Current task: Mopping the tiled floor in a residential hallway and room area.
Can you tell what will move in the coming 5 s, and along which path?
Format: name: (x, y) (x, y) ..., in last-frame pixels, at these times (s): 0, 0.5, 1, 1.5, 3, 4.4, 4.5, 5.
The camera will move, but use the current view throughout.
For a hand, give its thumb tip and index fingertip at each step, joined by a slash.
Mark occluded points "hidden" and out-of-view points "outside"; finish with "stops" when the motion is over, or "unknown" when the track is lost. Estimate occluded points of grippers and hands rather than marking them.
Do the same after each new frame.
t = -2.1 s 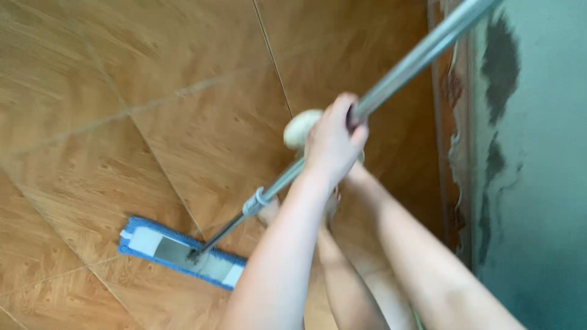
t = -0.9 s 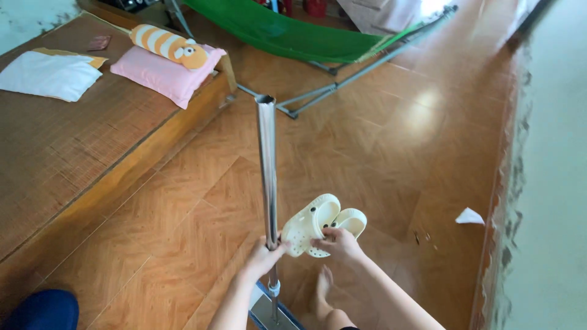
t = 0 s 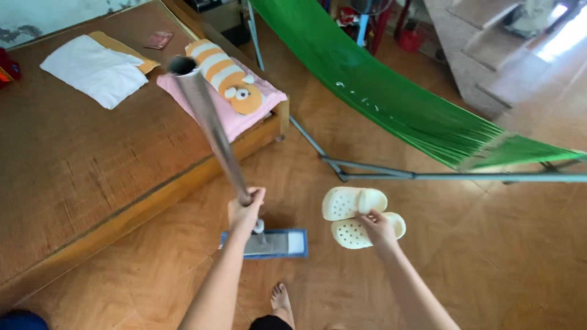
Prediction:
flat mop with blue pad and metal handle: (247, 204) (229, 141) (248, 79) (255, 49) (283, 22) (393, 82) (383, 77) (300, 28)
pair of cream clogs: (361, 217) (322, 151) (301, 138) (298, 125) (314, 56) stops
left hand: (262, 191)/(262, 192) (239, 132)/(240, 134) (258, 72)/(256, 74) (268, 34)/(265, 36) (290, 63)/(287, 66) (397, 124)/(395, 126) (388, 118)/(386, 120) (298, 65)/(304, 56)
right hand: (356, 211)/(356, 212) (312, 127)/(314, 130) (290, 117)/(295, 122) (284, 108)/(288, 110) outside (473, 43)/(461, 60) (466, 41)/(453, 59) (332, 3)/(331, 12)

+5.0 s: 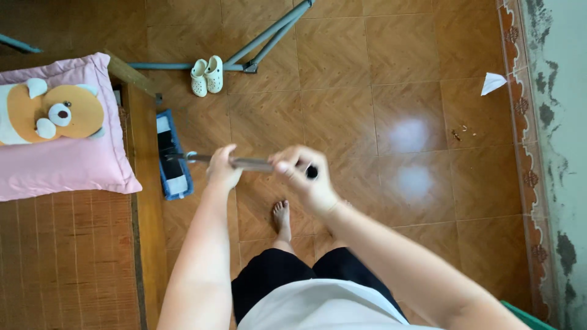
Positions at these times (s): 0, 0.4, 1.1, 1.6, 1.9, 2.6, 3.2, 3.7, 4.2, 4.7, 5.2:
flat mop with blue pad and metal handle: (227, 161) (314, 151) (477, 182) (290, 161) (187, 197) (373, 205) (437, 225) (292, 202) (230, 215) (418, 245) (446, 257)
left hand: (243, 162)/(236, 144) (319, 157)/(320, 144) (472, 197)/(476, 195) (311, 163)/(312, 164) (212, 197)/(209, 181) (375, 207)/(382, 206) (443, 232)/(431, 230) (316, 198)/(309, 199) (250, 211)/(246, 195) (420, 241)/(423, 241) (452, 262)/(446, 261)
right hand: (280, 164)/(287, 172) (401, 150)/(393, 159) outside (395, 126)/(401, 153) (245, 185)/(253, 198) (506, 235)/(504, 255) outside (413, 201)/(416, 222) (300, 222)/(305, 234) (584, 319)/outside outside

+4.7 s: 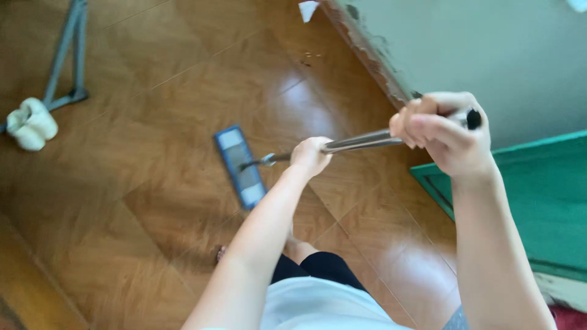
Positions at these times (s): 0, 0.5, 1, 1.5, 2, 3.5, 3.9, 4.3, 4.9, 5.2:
flat mop with blue pad and metal handle: (312, 151) (347, 148) (106, 231) (68, 304) (223, 221) outside (198, 316) (337, 215) (273, 215) (158, 247)
left hand: (330, 150)/(334, 149) (366, 152)/(362, 154) (144, 205)/(141, 203) (115, 268)/(112, 269) (251, 202)/(253, 197) outside (225, 266)/(225, 262) (346, 188)/(350, 186) (293, 187)/(292, 190) (192, 207)/(192, 209)
right hand: (416, 120)/(430, 141) (489, 136)/(488, 159) (136, 218)/(159, 219) (84, 292)/(112, 284) (290, 172)/(306, 184) outside (246, 297)/(268, 304) (470, 238)/(485, 257) (398, 259)/(399, 252) (227, 298)/(234, 298)

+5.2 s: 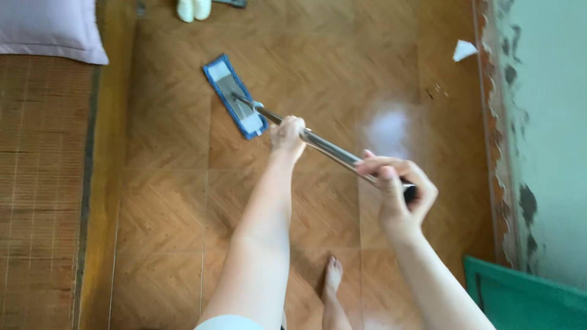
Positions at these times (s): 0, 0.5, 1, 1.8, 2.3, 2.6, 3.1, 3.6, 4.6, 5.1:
flat mop with blue pad and metal handle: (292, 128) (145, 132) (73, 304) (341, 256) (296, 231) (170, 236) (71, 275) (158, 256) (51, 308) (58, 292)
left hand: (304, 128)/(302, 131) (195, 126)/(184, 118) (128, 268)/(107, 270) (366, 235)/(355, 232) (321, 214)/(315, 217) (213, 209)/(207, 210) (119, 247)/(106, 239) (220, 235)/(220, 230) (117, 254)/(117, 264) (117, 242)/(84, 250)
right hand: (386, 167)/(376, 178) (213, 137)/(226, 153) (120, 278)/(119, 277) outside (469, 288)/(465, 286) (275, 262)/(274, 258) (134, 306)/(129, 306) (193, 302)/(194, 299) outside (81, 299)/(73, 299)

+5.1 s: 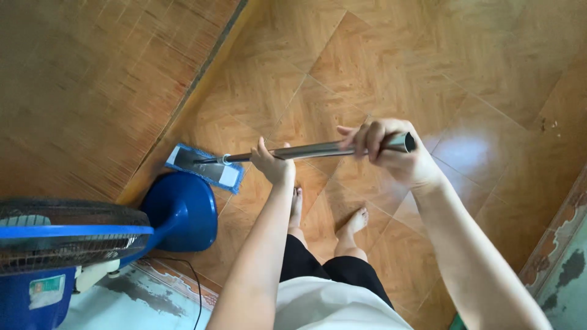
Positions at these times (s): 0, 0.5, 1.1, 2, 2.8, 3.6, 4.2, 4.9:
flat mop with blue pad and metal handle: (271, 154) (317, 116) (476, 173) (247, 213) (466, 174) (241, 174) (203, 218) (313, 149)
left hand: (285, 142)/(260, 136) (326, 128)/(320, 110) (476, 180)/(466, 179) (264, 207)/(255, 203) (462, 168)/(461, 169) (268, 158)/(263, 161) (230, 198)/(228, 201) (338, 138)/(333, 142)
right hand: (375, 161)/(378, 157) (408, 167)/(416, 166) outside (329, 231)/(313, 235) outside (324, 163)/(316, 165) (258, 175)/(248, 179) (422, 134)/(417, 136)

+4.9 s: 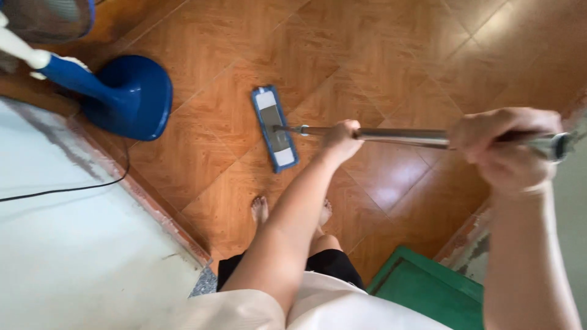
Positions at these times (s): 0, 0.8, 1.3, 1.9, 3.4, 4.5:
flat mop with blue pad and metal handle: (343, 133) (165, 163) (195, 164) (354, 167) (304, 231) (221, 228)
left hand: (362, 136)/(356, 138) (199, 152)/(194, 161) (225, 160)/(216, 164) (365, 162)/(361, 165) (317, 208)/(314, 209) (250, 209)/(246, 209)
right hand: (488, 151)/(481, 152) (219, 188)/(218, 189) (276, 197)/(267, 198) (496, 213)/(484, 211) (413, 294)/(399, 290) (288, 256)/(292, 252)

